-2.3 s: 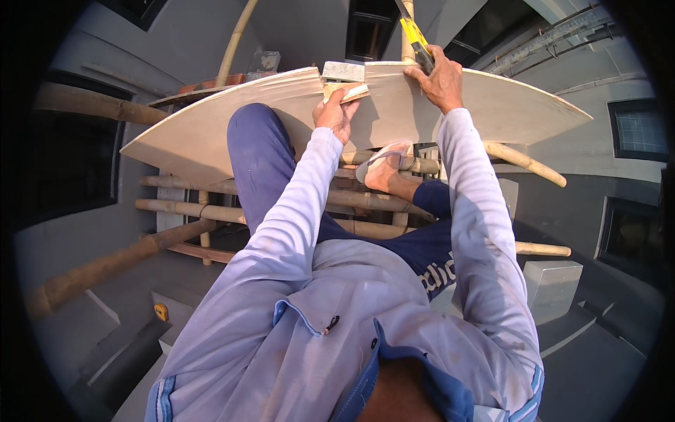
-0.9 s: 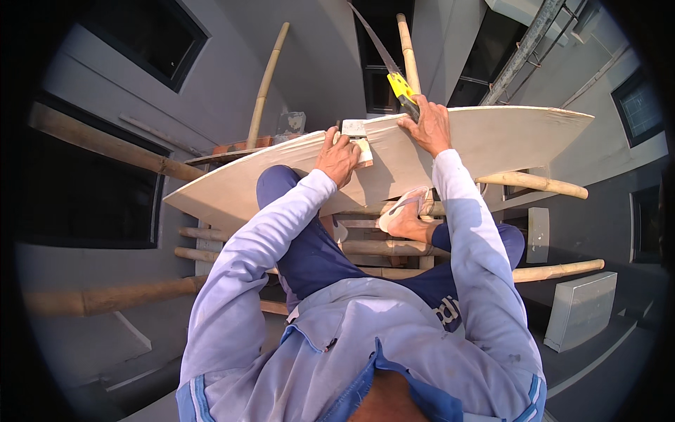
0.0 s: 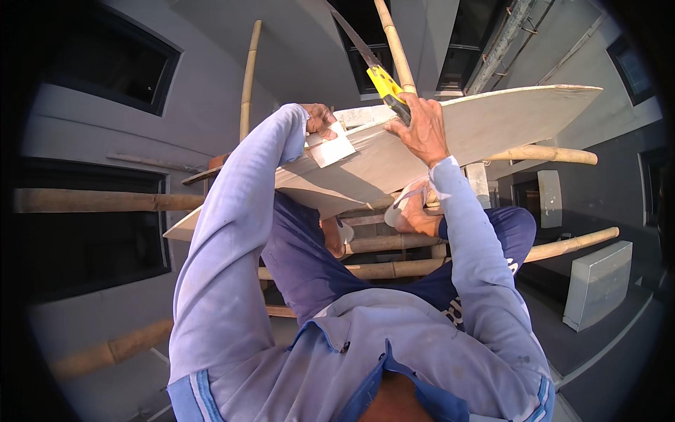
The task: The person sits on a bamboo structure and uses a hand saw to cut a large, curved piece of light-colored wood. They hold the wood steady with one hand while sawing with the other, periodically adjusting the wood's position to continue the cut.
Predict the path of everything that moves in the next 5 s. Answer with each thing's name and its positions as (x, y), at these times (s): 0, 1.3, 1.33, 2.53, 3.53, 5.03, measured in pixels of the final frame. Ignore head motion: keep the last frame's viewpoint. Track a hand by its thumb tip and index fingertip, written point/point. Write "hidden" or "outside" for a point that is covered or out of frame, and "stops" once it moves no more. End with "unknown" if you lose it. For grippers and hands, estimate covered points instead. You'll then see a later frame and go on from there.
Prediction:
large light-colored plywood sheet: (369, 167) (374, 172) (374, 173) (359, 198) (322, 214) (296, 225)
yellow-handled hand saw: (383, 82) (383, 78) (381, 77) (391, 83) (393, 87) (348, 180)
left hand: (337, 140)/(342, 136) (337, 183)/(341, 198) (317, 175)/(329, 194) (356, 154)/(337, 134) (275, 157)/(262, 157) (265, 225)/(262, 218)
right hand: (389, 126)/(402, 97) (388, 119)/(399, 92) (387, 118)/(399, 91) (406, 119)/(413, 94) (410, 133)/(416, 102) (372, 228)/(370, 191)

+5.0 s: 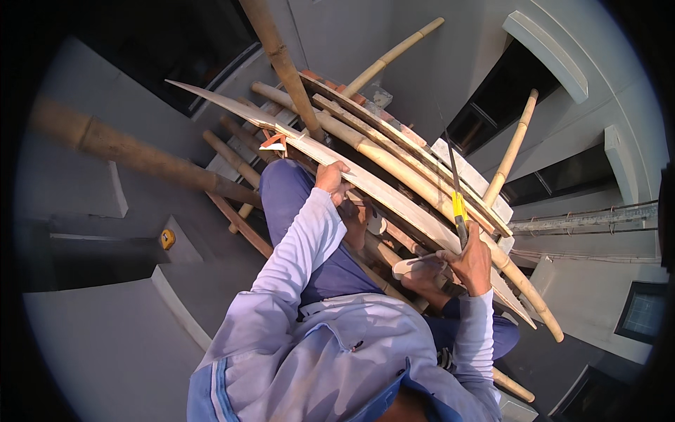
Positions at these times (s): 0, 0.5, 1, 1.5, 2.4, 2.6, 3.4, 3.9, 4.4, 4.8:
large light-colored plywood sheet: (380, 195) (371, 196) (375, 198) (369, 194) (391, 213) (373, 204) (359, 219) (383, 203) (409, 199) (388, 169)
yellow-handled hand saw: (459, 206) (449, 225) (450, 211) (435, 218) (481, 175) (494, 162) (472, 184) (494, 236) (492, 197) (493, 149)
left hand: (345, 168)/(343, 160) (345, 172)/(336, 163) (346, 154)/(343, 151) (335, 163)/(334, 157) (293, 210)/(293, 203) (283, 236)/(292, 213) (305, 205)/(309, 186) (317, 134)/(313, 135) (300, 110)/(308, 111) (296, 149)/(312, 162)
right hand: (442, 253)/(466, 227) (453, 258)/(460, 238) (448, 243)/(458, 227) (440, 250)/(445, 231) (482, 197)/(490, 186) (489, 176)/(499, 170) (489, 223)/(487, 197) (497, 290)/(510, 261) (538, 274)/(538, 225) (549, 224)/(540, 174)

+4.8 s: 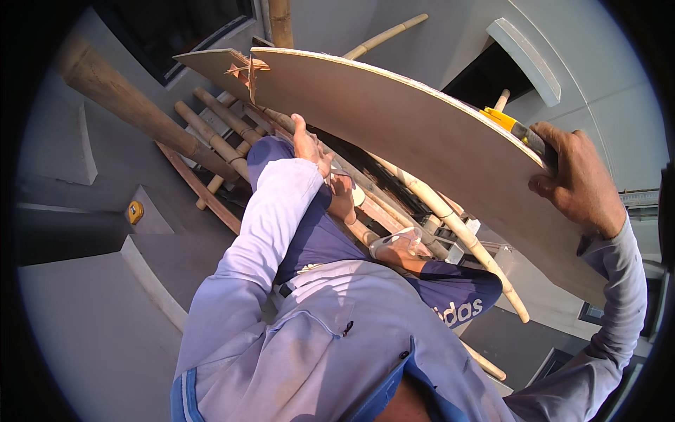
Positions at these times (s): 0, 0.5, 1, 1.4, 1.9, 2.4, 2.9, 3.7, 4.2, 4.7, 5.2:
large light-colored plywood sheet: (406, 127) (403, 117) (396, 112) (397, 111) (381, 69) (368, 90) (357, 90) (357, 87) (359, 82) (433, 82) (373, 152)
yellow-handled hand saw: (500, 118) (547, 75) (585, 75) (563, 56) outside (507, 16) (502, 37) (482, 43) (497, 24) (623, 68) (511, 184)
left hand: (292, 112)/(299, 130) (351, 161)/(381, 158) (313, 184)/(335, 173) (305, 195)/(323, 175) (251, 139)/(268, 127) (233, 147)/(248, 133) (264, 136)/(274, 130) (252, 143)/(263, 138) (242, 141)/(252, 143) (338, 113)/(367, 115) (330, 161)/(351, 153)
right hand: (544, 180)/(537, 140) (572, 144)/(582, 118) (598, 130)/(582, 81) (584, 100)/(576, 66) (552, 30)/(548, 9) (528, 48)/(527, 33) (514, 57)/(516, 54) (495, 61)/(498, 57) (512, 48)/(519, 44) (610, 154)/(628, 114) (523, 227)/(523, 191)

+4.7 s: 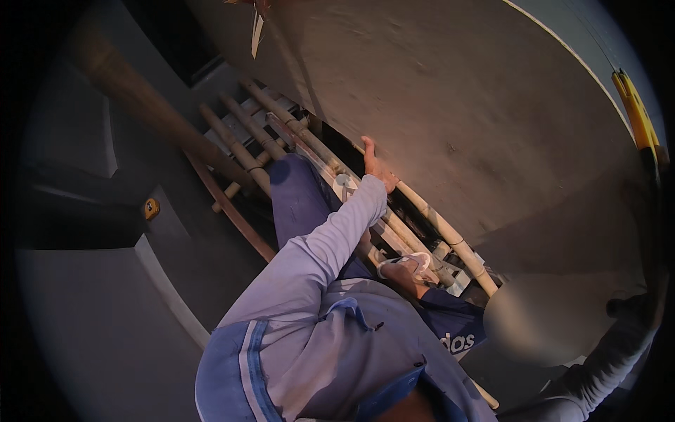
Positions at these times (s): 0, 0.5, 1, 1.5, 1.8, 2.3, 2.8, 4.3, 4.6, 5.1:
large light-colored plywood sheet: (448, 116) (386, 178) (414, 211) (425, 184) (430, 173) (444, 196) (437, 185) (419, 176) stops
yellow-handled hand saw: (635, 111) (516, 221) (480, 214) (501, 204) (518, 219) (549, 235) (460, 230) (439, 203) (431, 228) (434, 220)
left hand: (353, 137)/(381, 139) (342, 181)/(363, 175) (356, 181)/(365, 187) (410, 225)/(408, 221) (360, 154)/(368, 100) (391, 158)/(390, 146) (400, 132)/(403, 124) (408, 128)/(412, 118) stops
right hand: (613, 197)/(635, 157) (524, 262)/(526, 229) (491, 238)/(491, 220) (507, 232)/(508, 213) (524, 244)/(525, 225) (545, 255)/(552, 244) (454, 262)/(444, 254) (437, 216)/(433, 219) (430, 238)/(420, 239) (435, 229)/(424, 233)

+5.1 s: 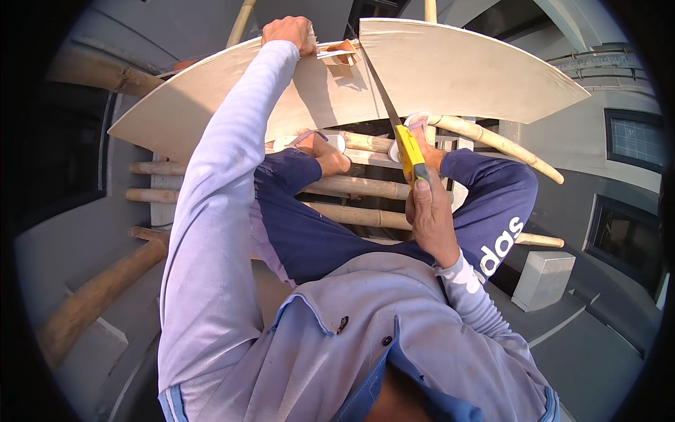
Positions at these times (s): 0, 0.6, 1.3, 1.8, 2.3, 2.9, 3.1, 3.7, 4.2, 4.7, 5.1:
large light-colored plywood sheet: (356, 90) (362, 89) (362, 89) (364, 84) (363, 87) (369, 83) (366, 90) (363, 88) (363, 85) (369, 87) (375, 80)
yellow-handled hand saw: (408, 148) (383, 85) (410, 124) (362, 121) (366, 130) (344, 84) (346, 102) (374, 139) (340, 82) (332, 64) (328, 64)
right hand: (415, 162)/(405, 167) (398, 115)/(394, 121) (423, 173)/(403, 162) (373, 162)/(366, 162) (386, 159)/(369, 171) (353, 106)/(351, 114) (352, 129)/(350, 128) (391, 174)/(376, 173) (346, 108)/(344, 111) (338, 85)/(336, 89) (336, 72)/(329, 85)

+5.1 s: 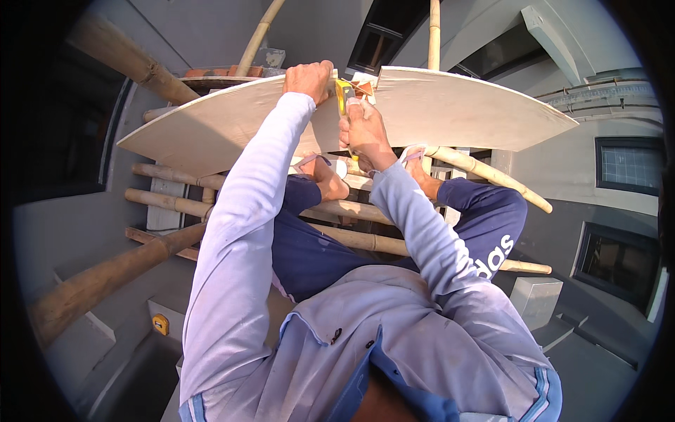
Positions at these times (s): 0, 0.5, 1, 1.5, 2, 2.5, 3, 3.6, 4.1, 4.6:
large light-colored plywood sheet: (380, 111) (368, 113) (371, 113) (359, 119) (351, 117) (358, 116) (361, 120) (363, 117) (364, 118) (368, 124)
yellow-handled hand saw: (342, 93) (347, 107) (373, 162) (452, 191) (408, 171) (400, 155) (401, 189) (405, 177) (406, 174) (381, 110)
left hand: (322, 87)/(321, 71) (325, 81)/(323, 63) (327, 79)/(325, 57) (344, 70)/(337, 56) (333, 96)/(322, 64) (334, 95)/(333, 68) (333, 95)/(331, 69) (333, 89)/(328, 67) (331, 88)/(327, 68) (338, 88)/(336, 70)
right hand: (348, 101)/(340, 112) (339, 137)/(351, 123) (371, 207)/(377, 186) (443, 232)/(447, 216) (412, 207)/(411, 202) (410, 185)/(401, 186) (408, 223)/(404, 219) (413, 208)/(409, 208) (416, 199)/(408, 207) (389, 130)/(389, 134)

